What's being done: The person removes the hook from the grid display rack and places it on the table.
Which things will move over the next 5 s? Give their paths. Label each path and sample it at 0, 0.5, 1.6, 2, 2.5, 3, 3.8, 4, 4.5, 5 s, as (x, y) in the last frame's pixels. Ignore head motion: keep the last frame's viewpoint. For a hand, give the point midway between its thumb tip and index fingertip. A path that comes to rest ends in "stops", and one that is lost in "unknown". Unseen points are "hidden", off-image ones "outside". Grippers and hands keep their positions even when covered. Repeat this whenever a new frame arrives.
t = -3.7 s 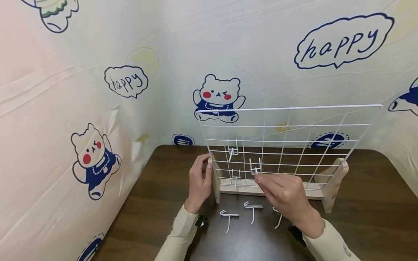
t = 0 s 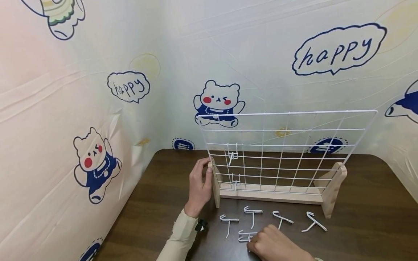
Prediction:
right hand: (250, 252) (251, 254) (244, 253) (238, 236) (237, 207) (236, 190) (233, 170) (231, 168) (225, 164) (222, 163)

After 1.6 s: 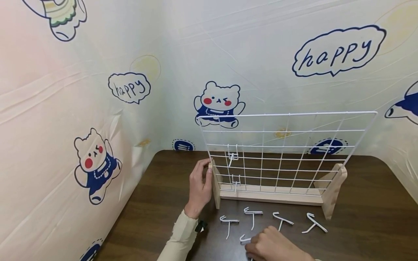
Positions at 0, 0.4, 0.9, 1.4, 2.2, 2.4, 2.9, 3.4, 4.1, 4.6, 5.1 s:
white metal hook: (233, 156) (233, 156) (233, 156) (233, 156) (233, 156) (233, 156) (233, 156) (232, 155) (234, 154) (235, 154) (245, 163)
right hand: (244, 254) (239, 237) (237, 208) (236, 191) (233, 171) (232, 169) (225, 164) (222, 163) (223, 163) (226, 163) (236, 174)

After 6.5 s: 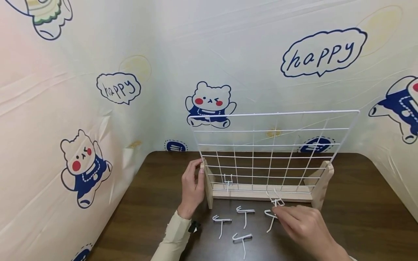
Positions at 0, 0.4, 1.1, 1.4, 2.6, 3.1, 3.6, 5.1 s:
white metal hook: (276, 200) (282, 212) (281, 227) (283, 229) (283, 233) (282, 233) (277, 230) hidden
right hand: (270, 214) (276, 225) (279, 243) (280, 246) (283, 251) (283, 250) (270, 247) (233, 199)

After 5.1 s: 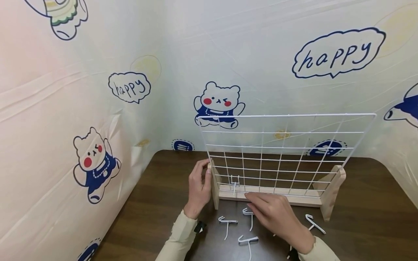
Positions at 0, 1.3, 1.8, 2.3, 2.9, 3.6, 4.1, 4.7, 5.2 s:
white metal hook: (235, 183) (235, 183) (235, 183) (235, 183) (236, 180) (245, 184) (256, 191) (264, 204) (264, 215)
right hand: (241, 201) (227, 192) (227, 194) (229, 194) (232, 190) (240, 194) (253, 201) (263, 215) (265, 224)

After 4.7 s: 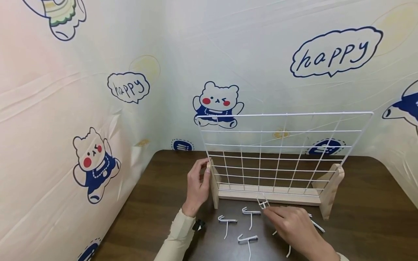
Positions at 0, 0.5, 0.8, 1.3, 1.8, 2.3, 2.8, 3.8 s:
white metal hook: (263, 203) (262, 213) (263, 217) (263, 220) (263, 224) (263, 225) (263, 226) (263, 229)
right hand: (262, 214) (264, 223) (264, 225) (266, 227) (268, 233) (266, 243) stops

